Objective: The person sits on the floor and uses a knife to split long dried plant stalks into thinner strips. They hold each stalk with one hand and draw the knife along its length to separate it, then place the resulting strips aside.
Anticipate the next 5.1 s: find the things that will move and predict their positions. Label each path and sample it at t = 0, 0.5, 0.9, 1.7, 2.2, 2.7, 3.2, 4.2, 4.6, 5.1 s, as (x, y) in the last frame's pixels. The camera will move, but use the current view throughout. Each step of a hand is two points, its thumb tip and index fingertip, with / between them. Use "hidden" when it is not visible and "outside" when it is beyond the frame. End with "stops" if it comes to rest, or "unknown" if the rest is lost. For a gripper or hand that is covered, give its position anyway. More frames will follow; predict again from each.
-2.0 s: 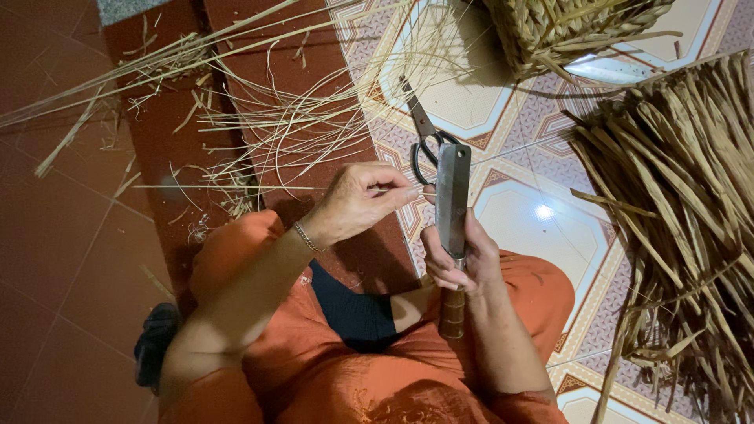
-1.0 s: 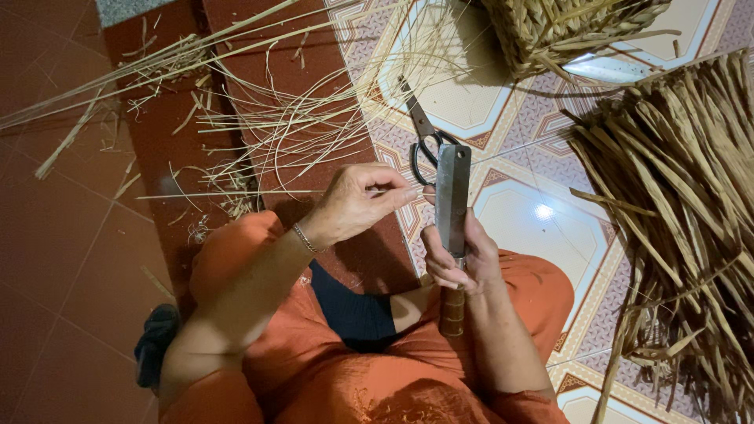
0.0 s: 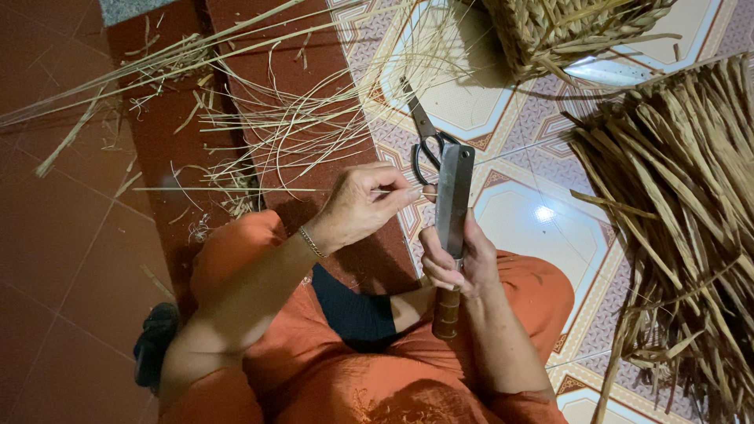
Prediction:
cleaver knife with wooden handle: (451, 236) (448, 235) (439, 236) (433, 233) (445, 232) (443, 233) (439, 232) (430, 258) (435, 410) (430, 403)
long thin pale stalk strip: (289, 190) (288, 188) (298, 201) (298, 203) (313, 187) (322, 191) (321, 194) (359, 220) (342, 303) (350, 299)
left hand: (416, 194)/(410, 196) (418, 200)/(413, 202) (422, 202)/(408, 195) (413, 197)/(399, 199) (402, 193)/(387, 200) (405, 194)/(388, 202) (405, 195)/(388, 203) (394, 241)/(391, 241) (371, 365)/(373, 342) (363, 307)/(338, 293)
right hand: (475, 211)/(429, 192) (469, 211)/(429, 196) (460, 210)/(425, 192) (451, 205)/(413, 199) (463, 201)/(417, 190) (461, 200)/(411, 193) (462, 202)/(413, 194) (459, 268)/(419, 255) (450, 411)/(392, 393) (495, 401)/(432, 369)

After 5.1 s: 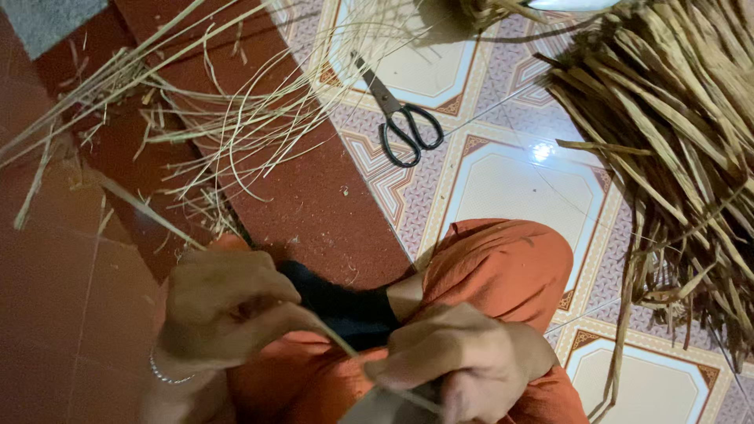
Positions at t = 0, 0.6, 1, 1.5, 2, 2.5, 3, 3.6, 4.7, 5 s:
cleaver knife with wooden handle: (395, 408) (478, 241) (471, 188) (394, 245) (427, 187) (445, 165) (460, 139) (547, 176) (437, 147) (445, 142)
long thin pale stalk strip: (300, 312) (318, 257) (331, 239) (354, 233) (332, 189) (321, 171) (327, 152) (352, 155) (368, 143) (386, 141)
left hand: (319, 317)/(292, 305) (302, 257)/(305, 248) (322, 245)/(327, 240) (346, 233)/(337, 229) (321, 192)/(325, 187) (314, 177)/(319, 170) (310, 158)/(316, 149) (323, 142)/(327, 136) (354, 146)/(359, 129) (354, 142)/(356, 134)
right hand: (459, 395)/(396, 370) (514, 236)/(448, 232) (505, 169)/(442, 169) (424, 249)/(380, 228) (451, 160)/(396, 168) (466, 128)/(416, 134) (487, 100)/(444, 98) (573, 170)/(491, 106) (450, 106)/(425, 129) (462, 100)/(430, 108)

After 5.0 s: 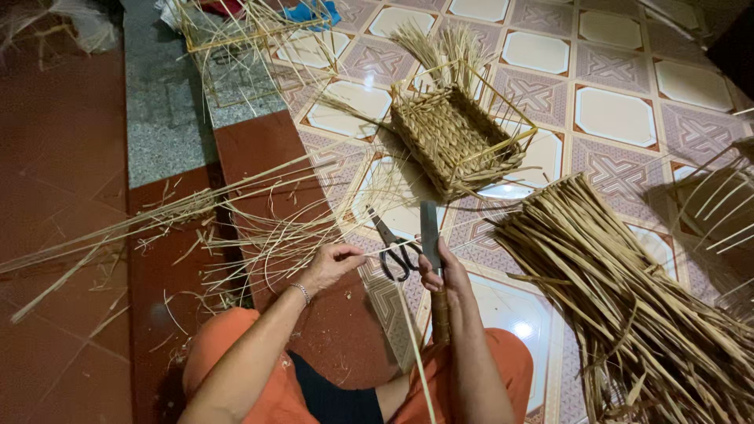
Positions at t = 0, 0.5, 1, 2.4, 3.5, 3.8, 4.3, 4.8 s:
cleaver knife with wooden handle: (434, 266) (438, 267) (444, 259) (396, 290) (373, 353) (422, 277) (457, 278) (461, 278)
long thin pale stalk strip: (389, 261) (398, 263) (401, 248) (384, 261) (317, 230) (290, 214) (306, 213) (311, 219)
long thin pale stalk strip: hidden hidden hidden hidden hidden (290, 209) (306, 209) (312, 215)
left hand: (364, 260)/(366, 255) (364, 260)/(369, 251) (360, 259)/(363, 255) (369, 267)/(356, 248) (311, 202)/(318, 204) (286, 203)/(283, 197) (315, 212)/(316, 214) (321, 221)/(321, 216)
right hand: (445, 236)/(422, 240) (448, 235)/(427, 237) (458, 231)/(431, 226) (394, 261)/(381, 274) (348, 321)/(345, 327) (429, 253)/(405, 252) (475, 258)/(438, 245) (478, 259)/(449, 244)

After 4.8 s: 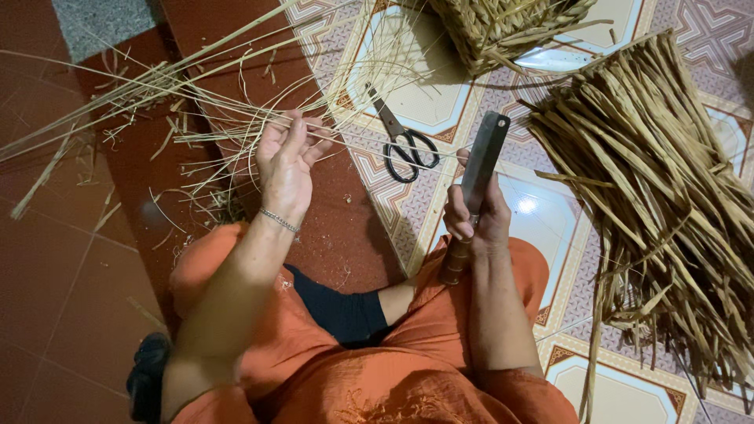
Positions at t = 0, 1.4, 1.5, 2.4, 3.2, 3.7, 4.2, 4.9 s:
cleaver knife with wooden handle: (474, 194) (506, 195) (508, 196) (488, 202) (508, 200) (452, 219) (456, 223) (455, 233)
long thin pale stalk strip: (283, 120) (325, 163) (334, 164) (302, 192) (292, 178) (263, 219) (234, 215) (236, 189)
long thin pale stalk strip: (283, 114) (325, 133) (328, 125) (338, 152) (356, 161) stops
left hand: (297, 122)/(297, 115) (363, 170)/(369, 166) (380, 186)/(386, 182) (375, 176)/(378, 170) (343, 167)/(354, 160) (404, 198)/(403, 190) (406, 194)/(402, 192) (412, 204)/(411, 197)
right hand: (498, 172)/(462, 151) (535, 172)/(503, 148) (537, 174)/(504, 149) (514, 184)/(475, 163) (535, 184)/(502, 159) (474, 205)/(432, 187) (482, 206)/(431, 190) (477, 215)/(423, 202)

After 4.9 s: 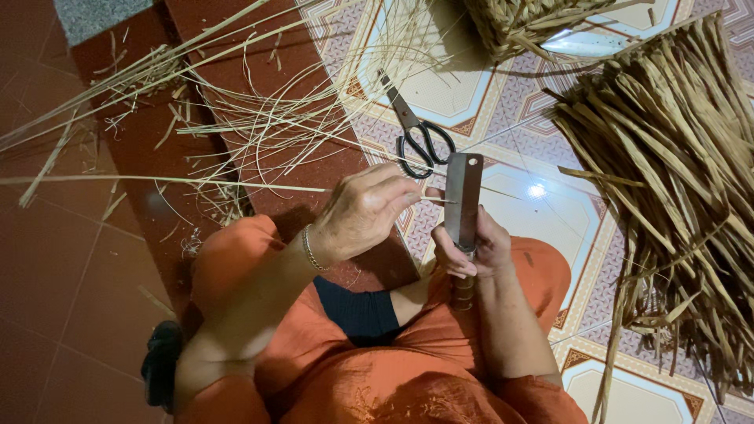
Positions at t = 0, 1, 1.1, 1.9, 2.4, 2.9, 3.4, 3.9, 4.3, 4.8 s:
cleaver knife with wooden handle: (462, 226) (450, 229) (450, 227) (436, 222) (443, 222) (438, 222) (430, 220) (446, 212) (429, 219) (409, 290)
long thin pale stalk strip: (230, 183) (228, 183) (227, 185) (261, 213) (249, 196) (255, 202) (268, 208) (281, 205) (285, 208) (327, 233)
left hand: (416, 197)/(416, 190) (416, 199)/(413, 197) (416, 198)/(413, 196) (417, 193)/(404, 190) (406, 192)/(400, 195) (405, 191)/(397, 197) (412, 193)/(407, 193) (397, 187)/(388, 191) (403, 192)/(398, 193) (373, 268)/(369, 259)
right hand: (486, 208)/(428, 193) (473, 214)/(426, 198) (472, 212)/(424, 195) (456, 202)/(415, 184) (462, 196)/(414, 190) (458, 196)/(414, 193) (451, 193)/(410, 193) (467, 182)/(411, 183) (449, 192)/(408, 188) (435, 285)/(394, 288)

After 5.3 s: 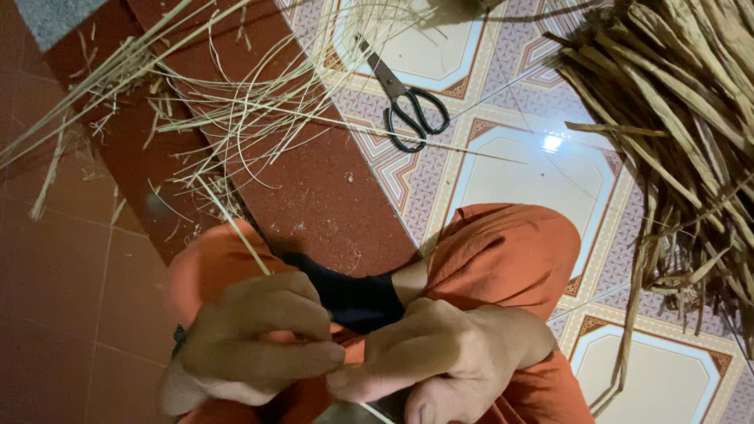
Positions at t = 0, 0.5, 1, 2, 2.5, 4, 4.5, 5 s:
cleaver knife with wooden handle: (359, 413) (461, 316) (494, 206) (473, 119) (520, 167) (406, 152) (401, 150) (397, 153)
long thin pale stalk strip: (283, 294) (342, 277) (357, 240) (342, 172) (333, 165) (371, 170) (339, 130) (259, 74)
left hand: (315, 352)/(333, 344) (341, 283)/(318, 271) (334, 234)/(312, 232) (327, 177)/(328, 174) (316, 159)/(316, 155) (349, 158)/(360, 151) (318, 99)/(328, 100) (263, 83)/(273, 83)
right hand: (419, 419)/(358, 381) (503, 310)/(432, 302) (529, 191)/(457, 192) (500, 79)/(461, 84) (551, 169)/(462, 127) (408, 109)/(386, 128) (404, 110)/(387, 135) (405, 109)/(390, 121)

